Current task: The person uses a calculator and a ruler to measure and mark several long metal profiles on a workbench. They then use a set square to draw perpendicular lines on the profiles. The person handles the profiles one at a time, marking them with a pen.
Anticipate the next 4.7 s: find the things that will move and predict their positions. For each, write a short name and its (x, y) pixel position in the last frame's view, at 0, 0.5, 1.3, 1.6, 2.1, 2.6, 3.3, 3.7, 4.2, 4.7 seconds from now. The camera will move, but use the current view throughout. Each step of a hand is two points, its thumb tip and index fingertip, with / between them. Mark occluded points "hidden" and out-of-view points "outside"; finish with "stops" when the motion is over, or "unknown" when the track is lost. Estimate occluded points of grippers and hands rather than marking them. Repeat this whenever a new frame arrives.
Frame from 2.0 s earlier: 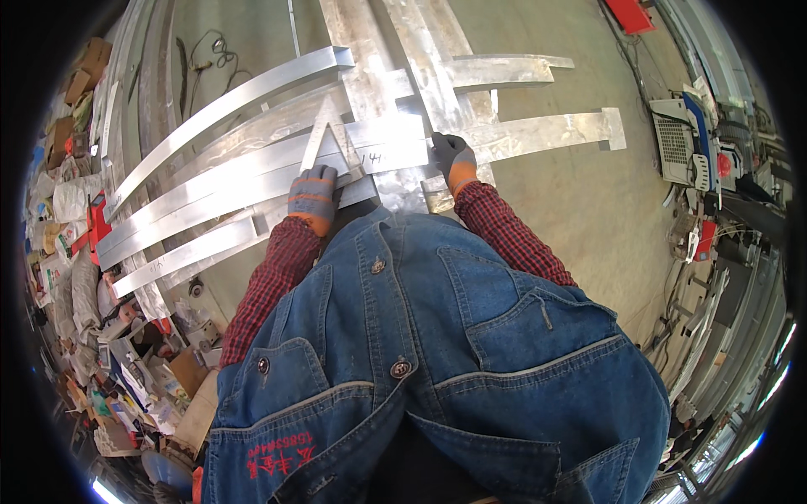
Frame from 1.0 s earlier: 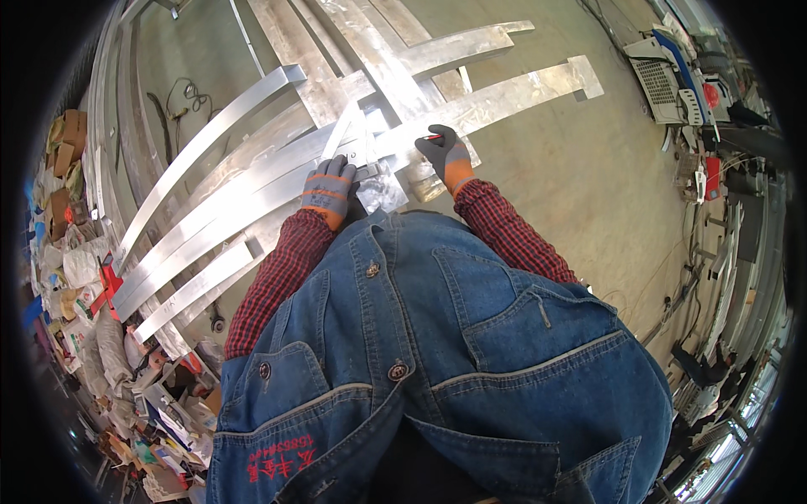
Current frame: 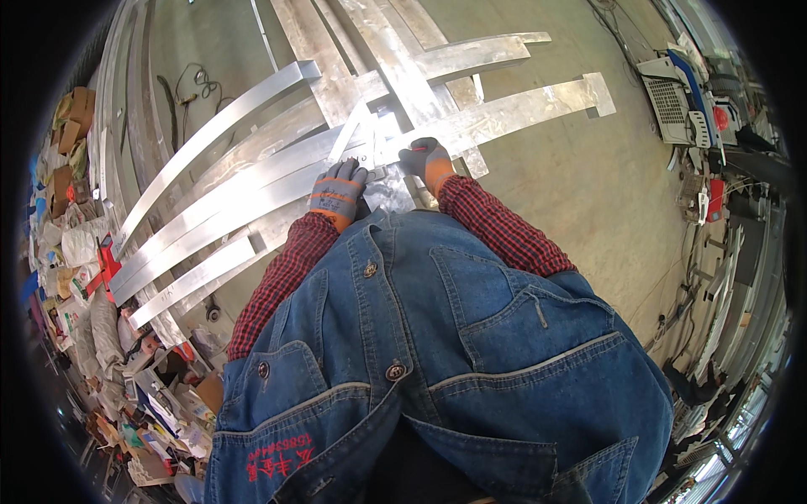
metal triangular set square: (359, 136) (361, 136) (362, 136) (363, 136) (363, 137) (363, 137) (363, 138) (341, 144) (327, 147) (330, 148)
red marking pen: (417, 149) (418, 148) (427, 139) (413, 132) (415, 129) (388, 123) hidden hidden (413, 171) (396, 168)
right hand: (400, 152)/(410, 148) (400, 152)/(409, 147) (410, 145)/(428, 135) (405, 138)/(420, 129) (403, 127)/(403, 117) (388, 128)/(382, 117) (406, 190)/(410, 188) (411, 180)/(416, 180) (400, 176)/(401, 171) (385, 169)/(382, 160)

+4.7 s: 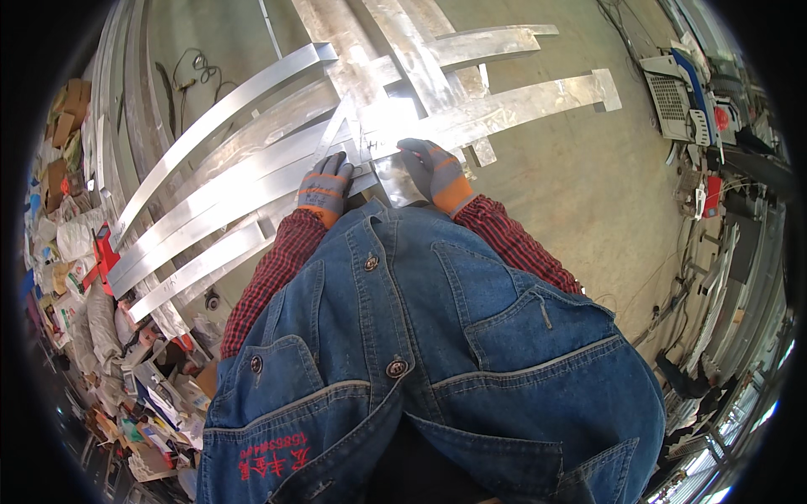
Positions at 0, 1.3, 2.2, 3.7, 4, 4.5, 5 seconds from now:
metal triangular set square: (343, 132) (347, 140) (347, 140) (336, 138) (317, 144) stops
left hand: (349, 182)/(349, 167) (352, 190)/(349, 171) (350, 191)/(350, 170) (341, 185)/(339, 170) (322, 189)/(319, 177) stops
right hand: (404, 155)/(400, 146) (380, 131)/(371, 114) (377, 143)/(369, 115) (389, 178)/(389, 173) (389, 173)/(389, 168) (375, 169)/(376, 163) (370, 168)/(370, 161)

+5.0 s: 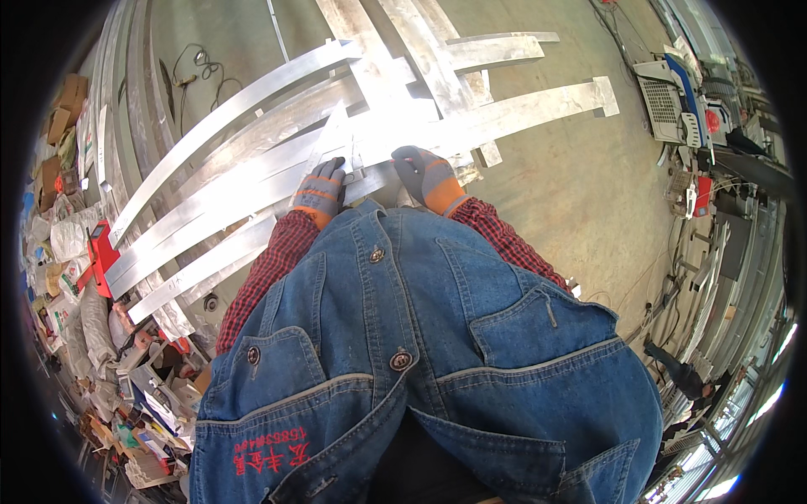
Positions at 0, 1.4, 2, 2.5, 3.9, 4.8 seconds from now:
metal triangular set square: (337, 139) (339, 140) (337, 140) (305, 155) stops
left hand: (340, 187)/(342, 172) (343, 188)/(344, 175) (341, 190)/(344, 175) (307, 200)/(306, 188) (311, 204)/(310, 188) (313, 204)/(313, 190)
right hand: (397, 161)/(396, 155) (367, 140)/(358, 123) (372, 194)/(382, 192) (368, 176)/(373, 175) (355, 174)/(357, 169) (347, 165)/(344, 155)

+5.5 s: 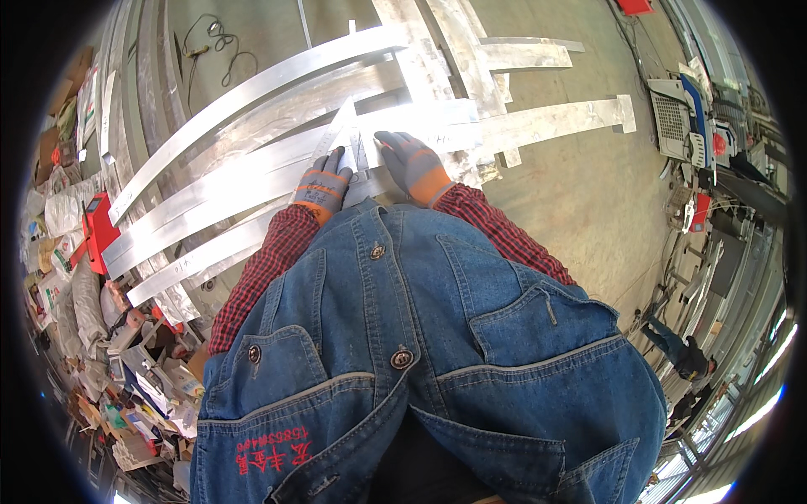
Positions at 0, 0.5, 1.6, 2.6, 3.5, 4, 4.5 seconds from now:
metal triangular set square: (345, 135) (347, 135) (312, 146) (318, 145) (317, 142) (314, 141) (282, 154)
red marking pen: hidden (363, 125) hidden hidden (329, 138) hidden hidden
left hand: (342, 188)/(343, 175) (338, 188)/(345, 173) (311, 196)/(309, 184) (315, 196)/(316, 186) (314, 195)/(316, 182) (314, 195)/(311, 181) (280, 203)/(278, 188)
right hand: (386, 149)/(380, 136) (377, 140)/(369, 119) (374, 172)/(370, 163) (352, 157)/(350, 145) (338, 144)/(331, 130) (353, 203)/(358, 196) (363, 197)/(368, 193)

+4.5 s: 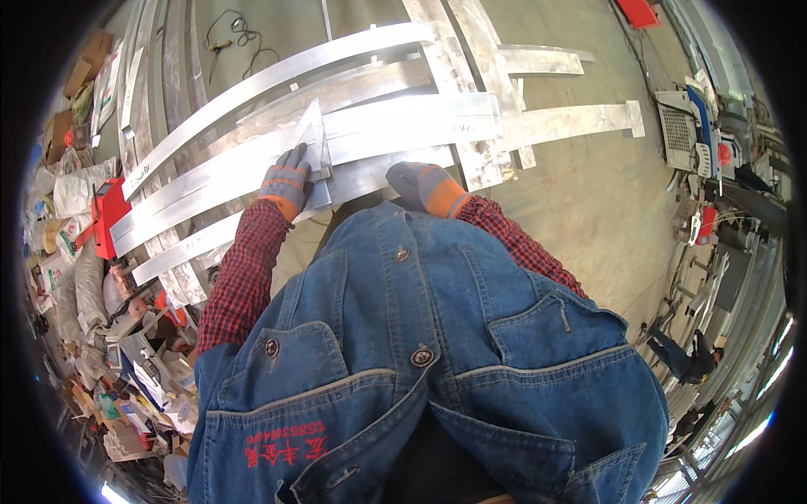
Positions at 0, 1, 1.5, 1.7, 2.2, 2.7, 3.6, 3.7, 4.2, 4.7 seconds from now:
metal triangular set square: (311, 135) (314, 130) (318, 130) (318, 130) (318, 131) (293, 137) stops
red marking pen: hidden hidden (338, 134) (331, 127) (336, 158) (329, 157) (316, 155) (315, 154) (306, 130) hidden
left hand: (306, 184)/(305, 169) (313, 181)/(312, 166) (314, 180)/(315, 164) (314, 181)/(317, 163) (313, 175)/(317, 163) (290, 185)/(289, 171) stops
right hand: (392, 181)/(395, 179) (365, 160)/(365, 151) (344, 141)/(337, 125) (345, 136)/(334, 118) (345, 163)/(342, 157) (353, 182)/(364, 185) (327, 167)/(325, 160) (316, 158)/(311, 147) (310, 135)/(310, 123) (317, 187)/(328, 187)

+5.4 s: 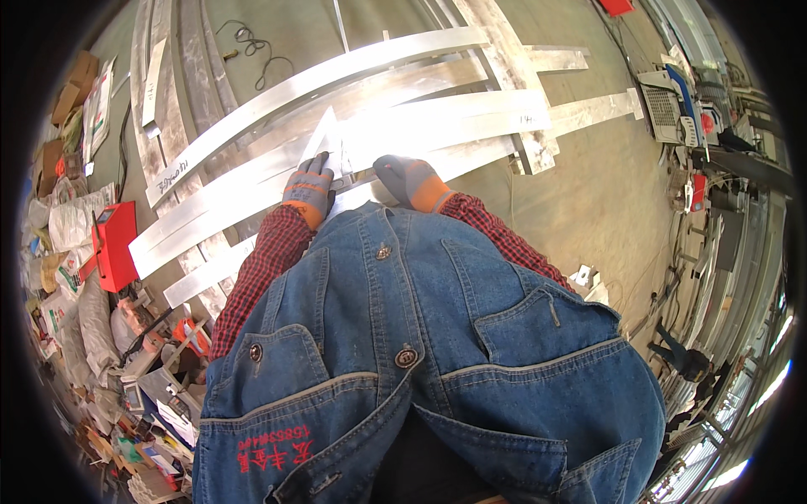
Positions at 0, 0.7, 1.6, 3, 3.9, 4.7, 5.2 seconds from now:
metal triangular set square: (328, 141) (330, 140) (331, 141) (302, 153) (301, 153) (300, 152) (270, 163)
red marking pen: hidden (373, 157) (355, 166) (350, 171) (323, 150) hidden hidden
left hand: (329, 192)/(327, 177) (333, 191)/(330, 177) (334, 191)/(333, 176) (303, 205)/(301, 192) (304, 205)/(301, 192) (301, 201)/(301, 188) (273, 209)/(267, 194)
right hand: (380, 168)/(380, 168) (376, 159)/(372, 152) (356, 172)/(363, 170) (348, 173)/(350, 167) (327, 154)/(321, 141) (339, 208)/(343, 208) (357, 206)/(353, 200)

